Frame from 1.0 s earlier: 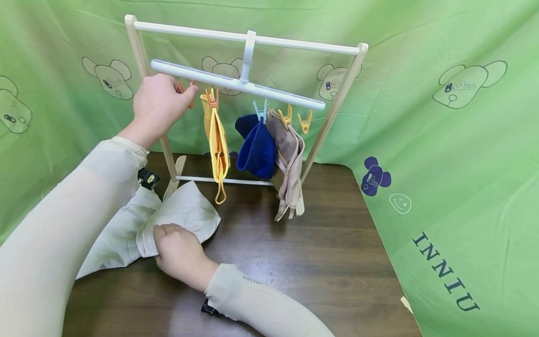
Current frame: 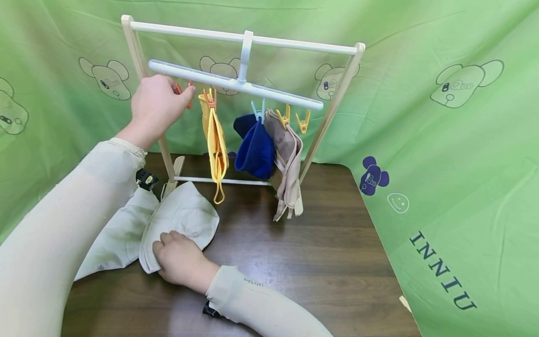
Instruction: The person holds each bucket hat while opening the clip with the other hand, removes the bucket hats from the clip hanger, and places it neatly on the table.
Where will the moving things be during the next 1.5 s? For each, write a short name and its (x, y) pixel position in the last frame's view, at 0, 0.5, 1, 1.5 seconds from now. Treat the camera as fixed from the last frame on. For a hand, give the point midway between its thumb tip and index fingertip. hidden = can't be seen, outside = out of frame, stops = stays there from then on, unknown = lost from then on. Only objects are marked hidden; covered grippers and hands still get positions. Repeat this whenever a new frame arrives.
right hand: (177, 259) (173, 266) (174, 269) (174, 271)

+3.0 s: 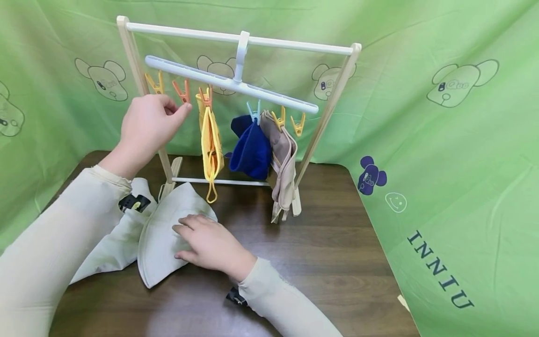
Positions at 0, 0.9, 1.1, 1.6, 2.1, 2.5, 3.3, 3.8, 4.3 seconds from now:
left hand: (201, 112) (194, 132) (193, 133) (198, 140) (205, 141) (207, 132) (213, 114) (218, 106) (220, 105)
right hand: (189, 241) (212, 217) (218, 212) (233, 201) (240, 191) (240, 187) (237, 182) (235, 177) (234, 174)

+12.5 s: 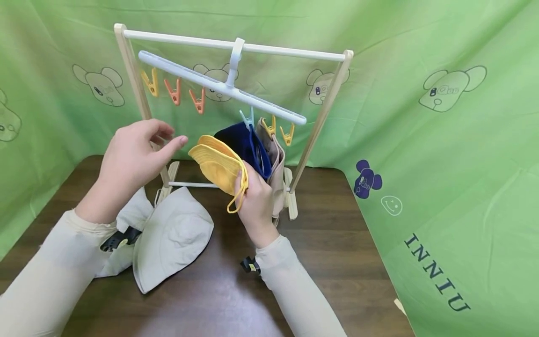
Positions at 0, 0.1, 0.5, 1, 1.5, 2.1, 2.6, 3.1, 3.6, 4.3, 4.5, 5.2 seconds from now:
yellow bucket hat: (220, 166) (219, 166) (217, 172) (219, 176) (223, 183) (230, 188) (232, 189) (228, 195) (222, 200) (222, 209) (223, 212) (224, 216)
left hand: (194, 138) (192, 144) (177, 165) (171, 185) (175, 202) (183, 208) (188, 210) (184, 208) (178, 206) stops
right hand: (254, 166) (255, 167) (253, 174) (255, 178) (259, 186) (266, 193) (267, 194) (255, 203) (239, 221) (234, 236) (235, 240) (239, 250)

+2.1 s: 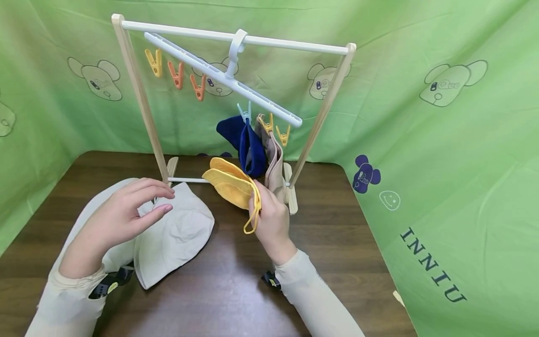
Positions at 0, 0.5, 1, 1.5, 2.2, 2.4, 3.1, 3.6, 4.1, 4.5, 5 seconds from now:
yellow bucket hat: (232, 183) (233, 185) (230, 190) (224, 196) (223, 205) (224, 207) (225, 211) (225, 214) (225, 216) stops
left hand: (185, 204) (190, 206) (186, 204) (180, 201) (178, 200) (178, 200) (177, 200) (173, 199) stops
right hand: (268, 188) (268, 190) (257, 199) (241, 216) (235, 232) (236, 236) (241, 245) (240, 254) stops

